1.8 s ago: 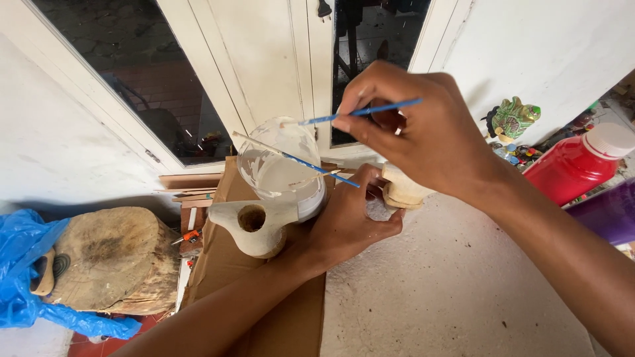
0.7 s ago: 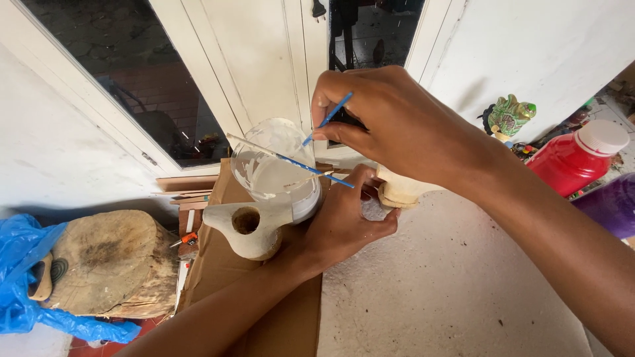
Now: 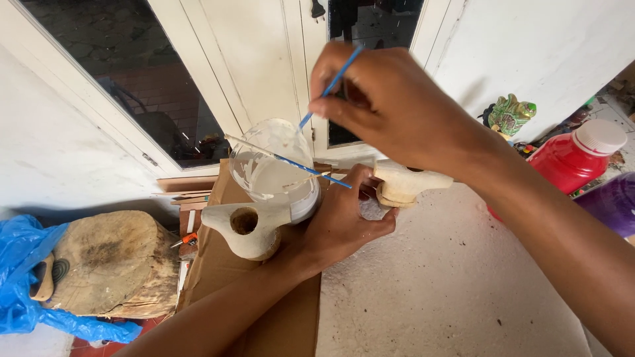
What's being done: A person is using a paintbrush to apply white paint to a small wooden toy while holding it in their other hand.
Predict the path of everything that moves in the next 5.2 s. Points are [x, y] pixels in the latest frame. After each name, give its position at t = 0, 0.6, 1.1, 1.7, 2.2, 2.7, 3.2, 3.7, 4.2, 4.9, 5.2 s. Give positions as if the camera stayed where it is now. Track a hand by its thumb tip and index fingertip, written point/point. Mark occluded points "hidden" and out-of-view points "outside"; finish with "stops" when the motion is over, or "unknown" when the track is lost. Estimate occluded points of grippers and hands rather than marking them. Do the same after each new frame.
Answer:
blue-handled paintbrush: [323, 95] [480, 95] [508, 172] [487, 216] [485, 219] [515, 224] [535, 222] [513, 229] [515, 228] [525, 220] [486, 237]
T-shaped wooden toy: [405, 182] [405, 181] [404, 175] [398, 169] stops
left hand: [395, 215]/[381, 188] [398, 216]/[382, 189] [397, 209]/[381, 185] stops
right hand: [311, 109]/[320, 100] [502, 96]/[493, 95] [515, 175]/[530, 172] [468, 208]/[468, 206] [469, 205]/[465, 207] [494, 202]/[487, 207] [518, 203]/[505, 201] [487, 210]/[483, 213] [492, 199]/[484, 212] [511, 208]/[490, 204] [470, 219]/[461, 226]

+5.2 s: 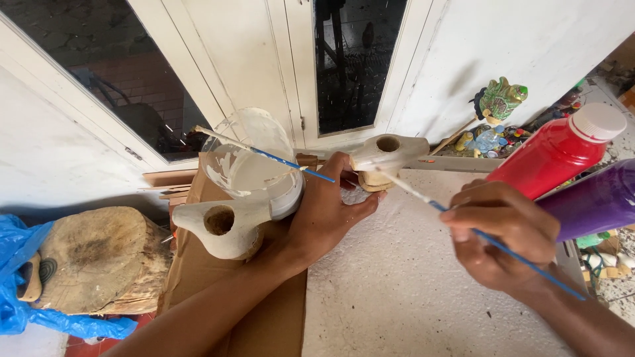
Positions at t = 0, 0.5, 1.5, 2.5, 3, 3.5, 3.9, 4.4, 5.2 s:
blue-handled paintbrush: [474, 230] [509, 226] [467, 227] [476, 216] [497, 209] [508, 159] [469, 204] [479, 195] [489, 170]
T-shaped wooden toy: [383, 160] [384, 160] [384, 160] [381, 158] [381, 157] [385, 157] [381, 153] [377, 151] [382, 146]
left hand: [380, 197]/[361, 177] [379, 197]/[361, 176] [377, 198]/[364, 178] [377, 195]/[365, 170] [377, 194]/[367, 172] [379, 195]/[366, 173] [379, 189]/[366, 171] [374, 183]/[367, 165] [377, 176]/[372, 156]
right hand: [458, 212]/[448, 220] [485, 200]/[474, 205] [447, 218]/[441, 210] [462, 210]/[446, 200] [474, 189]/[476, 194] [464, 139]/[488, 140] [432, 193]/[449, 190] [443, 174]/[459, 179] [463, 162]/[471, 155]

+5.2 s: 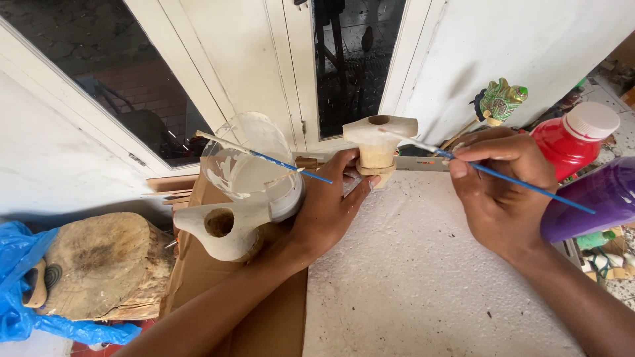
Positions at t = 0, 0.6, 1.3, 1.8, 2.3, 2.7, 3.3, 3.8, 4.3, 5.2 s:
blue-handled paintbrush: [483, 169] [497, 187] [468, 171] [458, 169] [444, 148] [431, 147] [456, 171] [451, 180] [474, 180] [485, 185]
right hand: [457, 161]/[466, 155] [462, 164]/[469, 168] [441, 163]/[449, 157] [433, 165]/[437, 161] [426, 154]/[425, 149] [424, 147]/[428, 155] [430, 168]/[431, 159] [423, 174]/[425, 166] [445, 169]/[448, 164] [449, 172]/[453, 169]

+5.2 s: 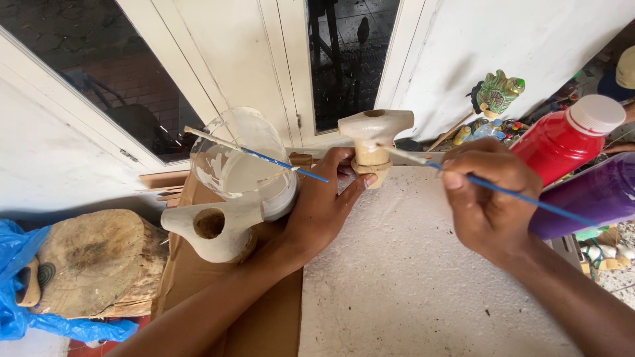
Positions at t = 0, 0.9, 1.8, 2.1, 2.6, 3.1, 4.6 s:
blue-handled paintbrush: [486, 184] [433, 189] [479, 181] [476, 188] [489, 187] [448, 197] [475, 185]
right hand: [449, 170]/[453, 167] [412, 182]/[407, 174] [447, 166]/[450, 168] [444, 172]/[449, 169] [466, 163]/[446, 165] [427, 179]/[410, 182] [458, 165]/[427, 166]

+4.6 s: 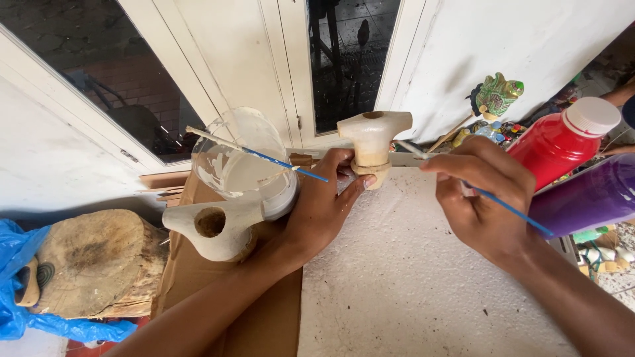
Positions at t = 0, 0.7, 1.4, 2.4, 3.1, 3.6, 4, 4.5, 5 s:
blue-handled paintbrush: [472, 185] [478, 182] [474, 145] [270, 121] [380, 72] [466, 194] [448, 202] [474, 189] [455, 178]
right hand: [456, 166]/[425, 166] [457, 160]/[430, 159] [448, 140]/[477, 128] [254, 124]/[260, 127] [383, 62]/[372, 75] [443, 188]/[466, 181] [427, 194]/[444, 195] [465, 178]/[443, 174] [421, 172]/[434, 167]

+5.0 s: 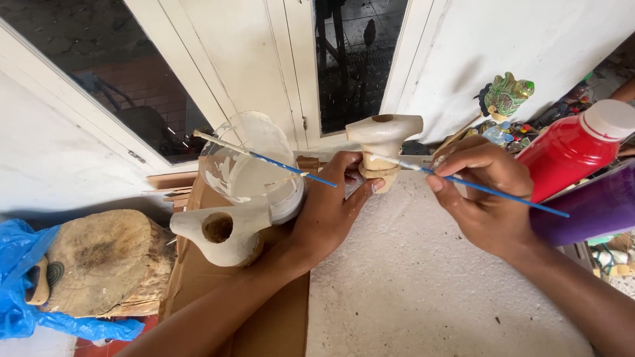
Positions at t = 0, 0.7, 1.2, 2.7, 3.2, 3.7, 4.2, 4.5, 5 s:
blue-handled paintbrush: [466, 183] [458, 202] [452, 209] [489, 191] [497, 186] [486, 193] [464, 209] [482, 197] [466, 205]
right hand: [431, 176]/[445, 171] [424, 188]/[431, 186] [415, 197]/[420, 193] [452, 165]/[450, 171] [462, 155]/[457, 161] [451, 170]/[450, 176] [430, 193]/[423, 190] [445, 174]/[438, 172] [428, 185]/[421, 184]

